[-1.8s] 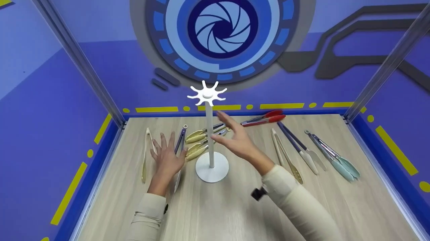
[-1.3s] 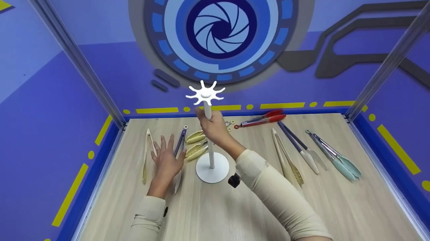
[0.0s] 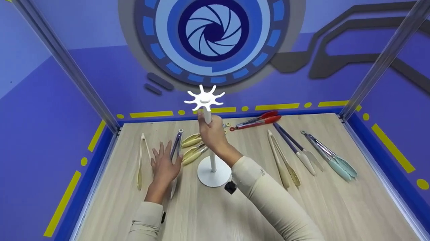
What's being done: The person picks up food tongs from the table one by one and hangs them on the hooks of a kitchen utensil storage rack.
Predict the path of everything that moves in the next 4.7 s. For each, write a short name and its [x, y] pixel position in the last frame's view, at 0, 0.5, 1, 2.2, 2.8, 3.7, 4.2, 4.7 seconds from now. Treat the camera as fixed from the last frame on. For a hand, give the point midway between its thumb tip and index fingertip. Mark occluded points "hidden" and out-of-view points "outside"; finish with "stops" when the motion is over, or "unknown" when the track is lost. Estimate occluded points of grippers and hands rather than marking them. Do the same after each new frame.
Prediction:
white utensil rack with hooks: [210, 137] [232, 134] [246, 130] [258, 131] stops
left hand: [179, 151] [180, 153] [176, 153] [179, 155] [175, 156] [175, 158] [160, 153] [148, 159]
right hand: [205, 123] [230, 118] [245, 114] [255, 114] [284, 85] [263, 89] [268, 91] [267, 91]

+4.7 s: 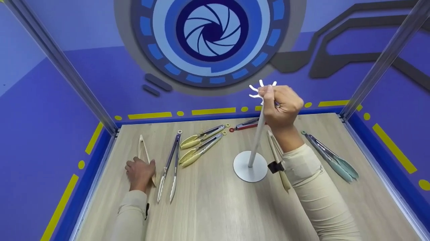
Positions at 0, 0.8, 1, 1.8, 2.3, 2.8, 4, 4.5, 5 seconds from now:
cream plastic tongs: [143, 159] [143, 158] [142, 158] [149, 151] [149, 143] [148, 140] [167, 131] [187, 125] [205, 120]
left hand: [147, 162] [147, 166] [147, 165] [154, 161] [157, 154] [156, 151] [175, 145] [192, 140] [209, 139]

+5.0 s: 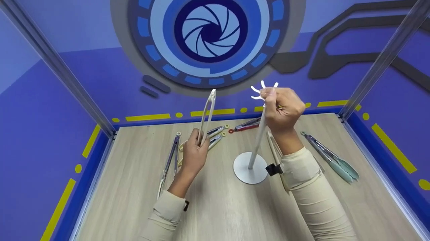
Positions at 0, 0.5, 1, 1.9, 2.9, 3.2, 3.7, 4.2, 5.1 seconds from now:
cream plastic tongs: [206, 123] [216, 119] [228, 114] [237, 112] [241, 117] [243, 118] stops
left hand: [209, 141] [221, 138] [231, 132] [236, 131] [244, 134] [249, 133] [251, 133] stops

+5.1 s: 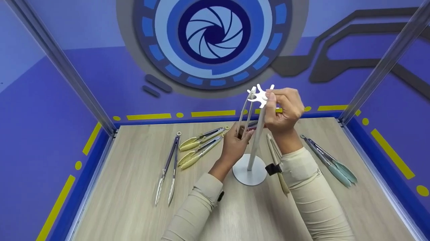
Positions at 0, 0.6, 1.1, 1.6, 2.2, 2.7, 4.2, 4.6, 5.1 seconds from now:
left hand: [253, 133] [252, 132] [249, 133] [236, 141] [208, 151] [189, 160] [177, 159] stops

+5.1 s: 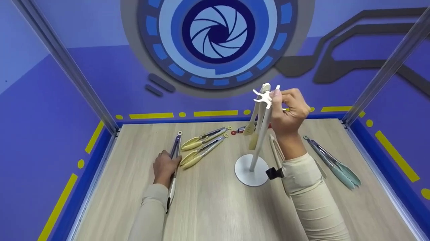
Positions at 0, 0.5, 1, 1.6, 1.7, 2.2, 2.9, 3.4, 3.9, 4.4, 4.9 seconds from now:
steel tongs with white tips: [173, 167] [169, 164] [168, 161] [182, 149] [186, 147] [202, 139] [217, 131] [225, 127] [228, 127] [228, 128] [234, 131]
left hand: [178, 159] [174, 157] [175, 155] [189, 148] [193, 147] [208, 141] [225, 132] [233, 129] [236, 130] [236, 131] [242, 137]

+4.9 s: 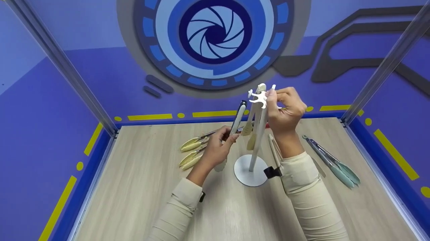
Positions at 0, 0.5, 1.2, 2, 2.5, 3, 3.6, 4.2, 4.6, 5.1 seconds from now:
steel tongs with white tips: [232, 131] [243, 132] [251, 133] [246, 133] [244, 133] [246, 132] [249, 124] stops
left hand: [240, 138] [250, 138] [258, 136] [254, 144] [251, 147] [247, 144] [236, 144] [227, 147] [216, 148] [207, 153]

